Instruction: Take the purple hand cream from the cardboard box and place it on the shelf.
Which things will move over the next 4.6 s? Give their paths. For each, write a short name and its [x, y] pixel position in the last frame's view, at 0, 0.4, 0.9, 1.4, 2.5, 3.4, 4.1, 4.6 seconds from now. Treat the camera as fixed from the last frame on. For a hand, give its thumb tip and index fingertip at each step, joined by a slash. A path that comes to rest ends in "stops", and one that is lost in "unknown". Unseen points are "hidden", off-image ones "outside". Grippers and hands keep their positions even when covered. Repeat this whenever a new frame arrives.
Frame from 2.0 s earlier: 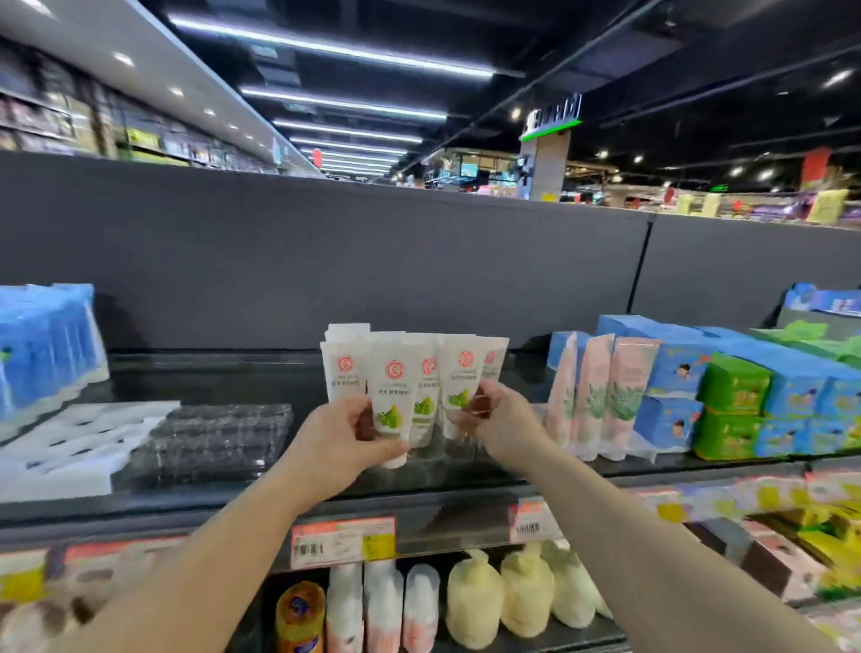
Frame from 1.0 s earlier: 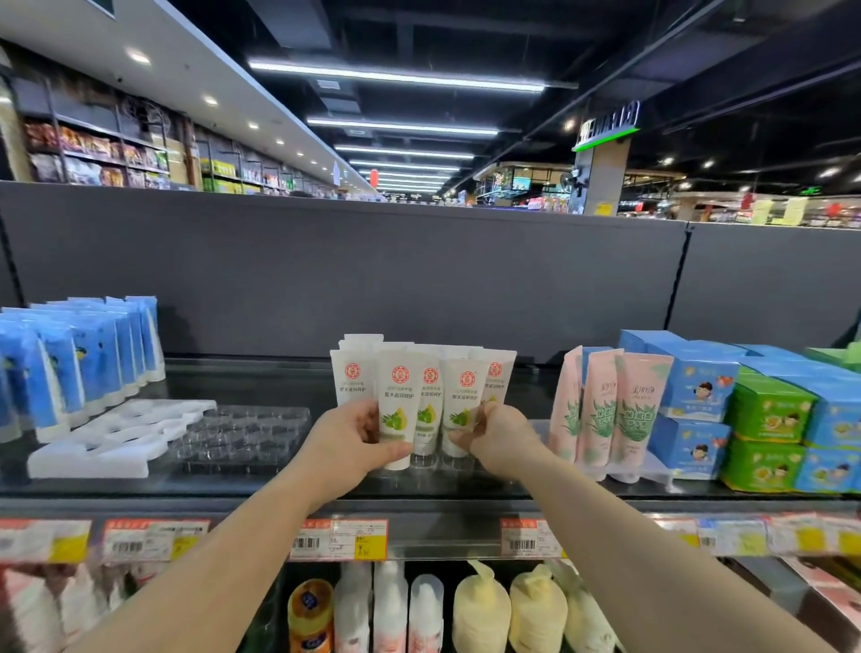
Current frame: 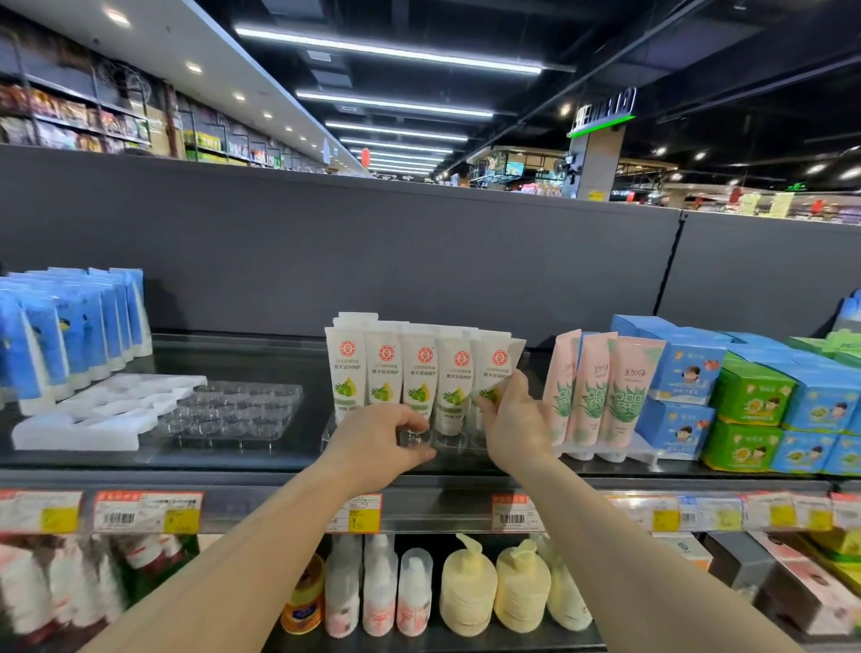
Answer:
left hand: [434, 443]/[432, 416] [434, 444]/[430, 415] [434, 450]/[429, 418] [378, 430]/[366, 399] unknown
right hand: [482, 392]/[502, 386] [487, 424]/[497, 393] [482, 404]/[504, 384] [458, 405]/[513, 386] unknown

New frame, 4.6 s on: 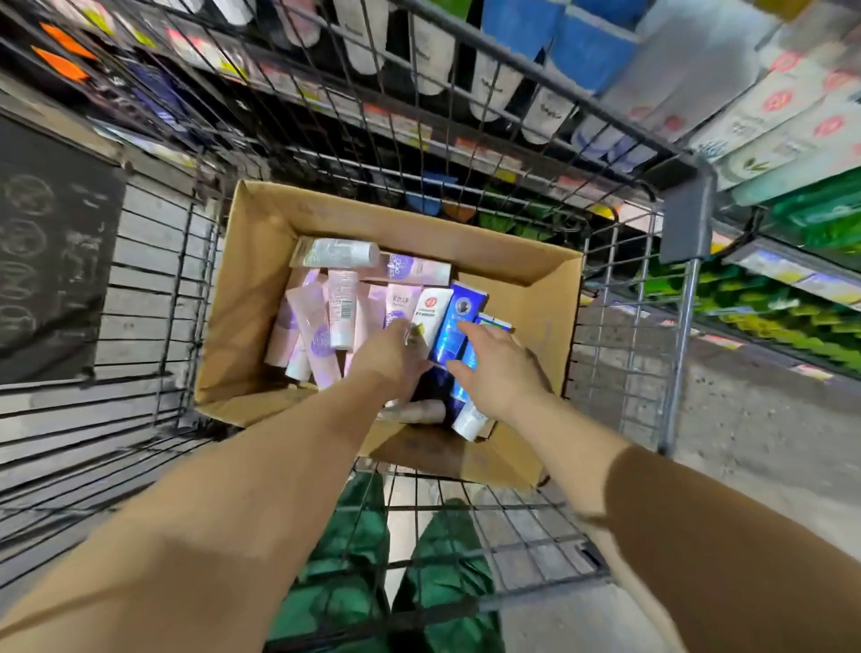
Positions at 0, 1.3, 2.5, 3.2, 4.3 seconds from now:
white tube with green leaf print: [412, 412] [417, 342] hidden hidden hidden
white tube with green leaf print: [426, 320] [477, 332] hidden hidden hidden
left hand: [427, 359]/[408, 330] [414, 318]/[416, 329] unknown
right hand: [449, 355]/[462, 315] [463, 333]/[456, 334] unknown

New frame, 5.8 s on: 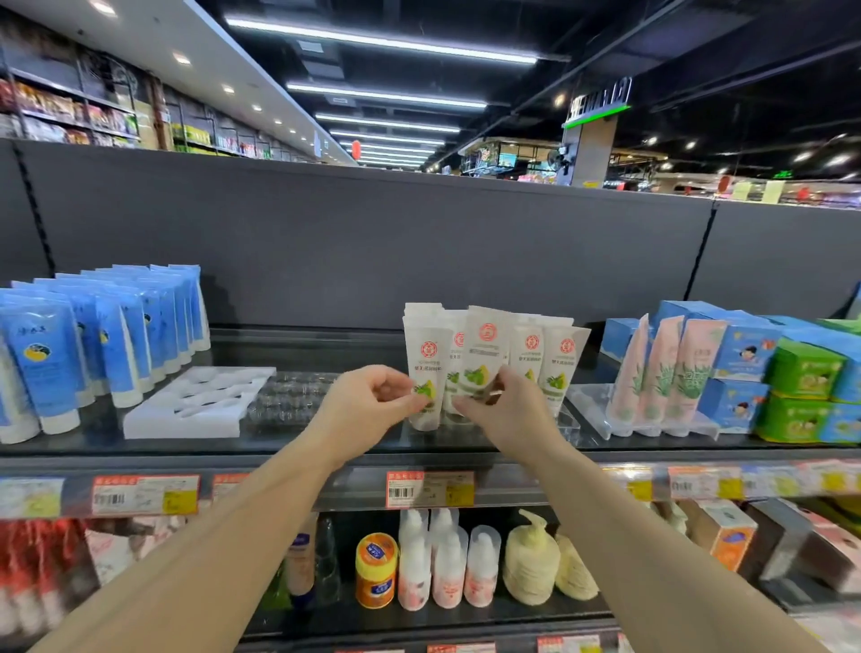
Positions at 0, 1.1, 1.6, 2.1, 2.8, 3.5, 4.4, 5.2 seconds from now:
white tube with green leaf print: [483, 355] [462, 375] stops
left hand: [424, 395]/[416, 382] [425, 430]/[425, 415] [245, 488]/[238, 426] unknown
right hand: [453, 398]/[462, 379] [448, 409]/[463, 411] [351, 446]/[376, 435] unknown

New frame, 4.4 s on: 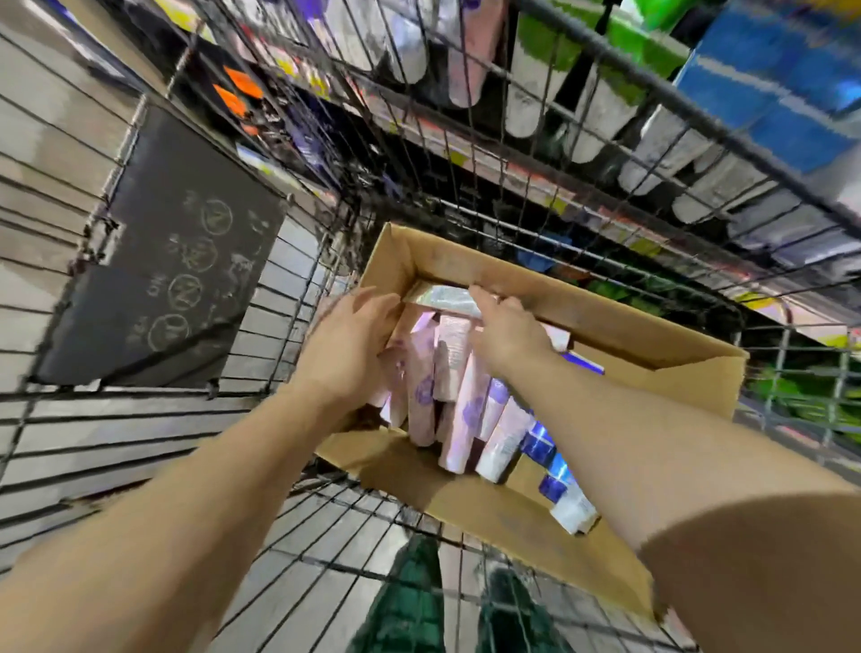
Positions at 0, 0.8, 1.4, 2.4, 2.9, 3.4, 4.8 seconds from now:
white tube with green leaf print: [447, 299] [506, 318] [490, 362] outside hidden hidden hidden
white tube with green leaf print: [577, 506] [577, 506] [613, 469] outside hidden hidden hidden
left hand: [402, 346]/[394, 292] [547, 351]/[525, 360] [511, 395]/[508, 400] outside unknown
right hand: [476, 328]/[472, 286] [532, 362]/[518, 377] [555, 500]/[571, 465] outside unknown

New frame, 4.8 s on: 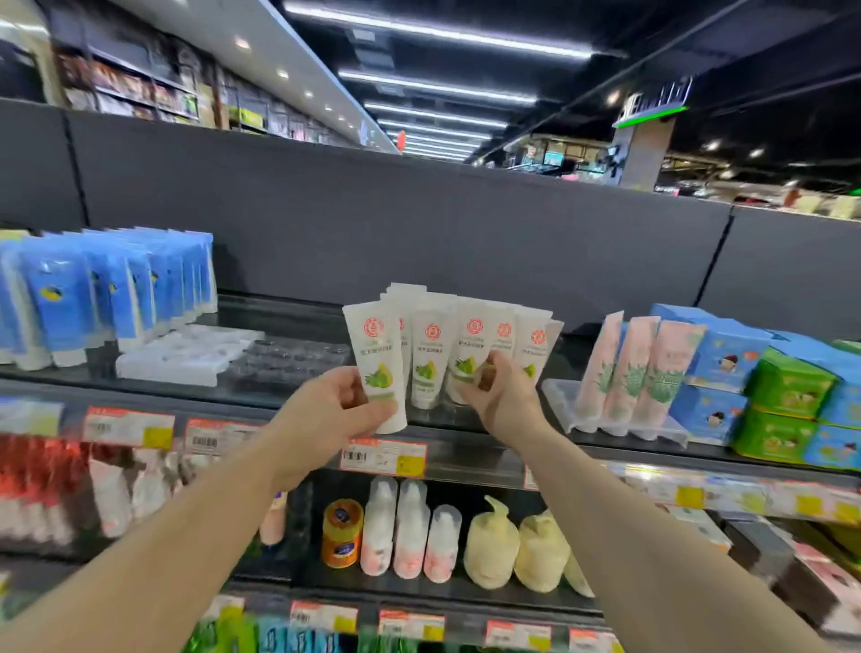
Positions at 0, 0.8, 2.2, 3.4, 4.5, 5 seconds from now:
white tube with green leaf print: [378, 365] [389, 399] [449, 382] [504, 360] [505, 366] [494, 373]
left hand: [394, 406]/[395, 378] [399, 439]/[403, 413] [457, 426]/[452, 396] [465, 411]/[462, 392] [466, 413]/[463, 369] [300, 454]/[301, 407]
right hand: [458, 383]/[469, 365] [456, 389]/[471, 373] [454, 405]/[451, 401] [491, 382]/[493, 365] [490, 386]/[502, 373] [420, 422]/[451, 410]

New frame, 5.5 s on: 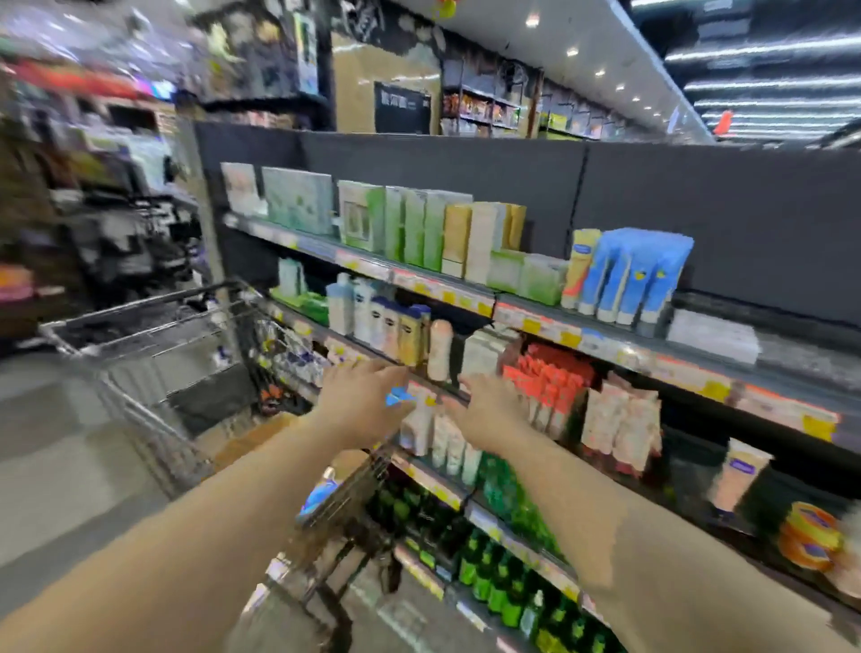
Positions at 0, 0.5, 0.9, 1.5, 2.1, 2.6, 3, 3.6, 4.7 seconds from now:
white tube with green leaf print: hidden hidden [312, 525] [312, 525] [312, 525] [317, 522] [317, 522] [320, 466] [337, 470]
left hand: [421, 402]/[409, 368] [258, 373]/[245, 345] [280, 358]/[271, 343] [295, 416]/[301, 408] [292, 508]/[296, 508] [299, 532]/[296, 532] [304, 529]/[298, 529] [305, 470]/[317, 471] [278, 489]/[272, 481]
right hand: [442, 397]/[459, 382] [279, 368]/[294, 348] [301, 354]/[311, 340] [318, 412]/[334, 409] [322, 460]/[331, 455] [328, 465]/[333, 461] [328, 466]/[333, 463] [311, 464]/[315, 473] [322, 466]/[331, 470]

